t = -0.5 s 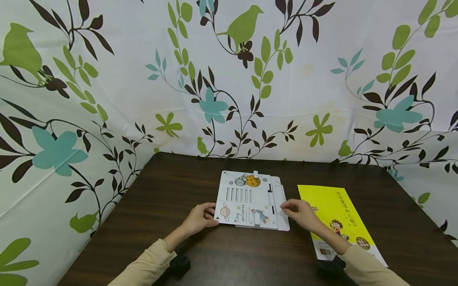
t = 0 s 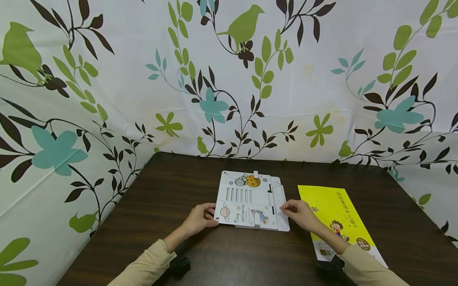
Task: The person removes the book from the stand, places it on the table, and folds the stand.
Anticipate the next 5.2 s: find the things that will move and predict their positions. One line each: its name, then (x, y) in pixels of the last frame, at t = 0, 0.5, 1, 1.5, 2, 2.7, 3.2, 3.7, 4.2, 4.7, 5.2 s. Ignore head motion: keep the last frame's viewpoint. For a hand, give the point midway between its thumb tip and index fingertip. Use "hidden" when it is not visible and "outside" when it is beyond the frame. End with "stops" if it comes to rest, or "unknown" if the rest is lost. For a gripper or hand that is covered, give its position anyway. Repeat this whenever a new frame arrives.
right hand: (280, 213) (279, 214) (277, 215) (276, 215) (266, 212) (254, 223) (255, 224) (254, 222) (257, 184) (257, 177) (257, 177)

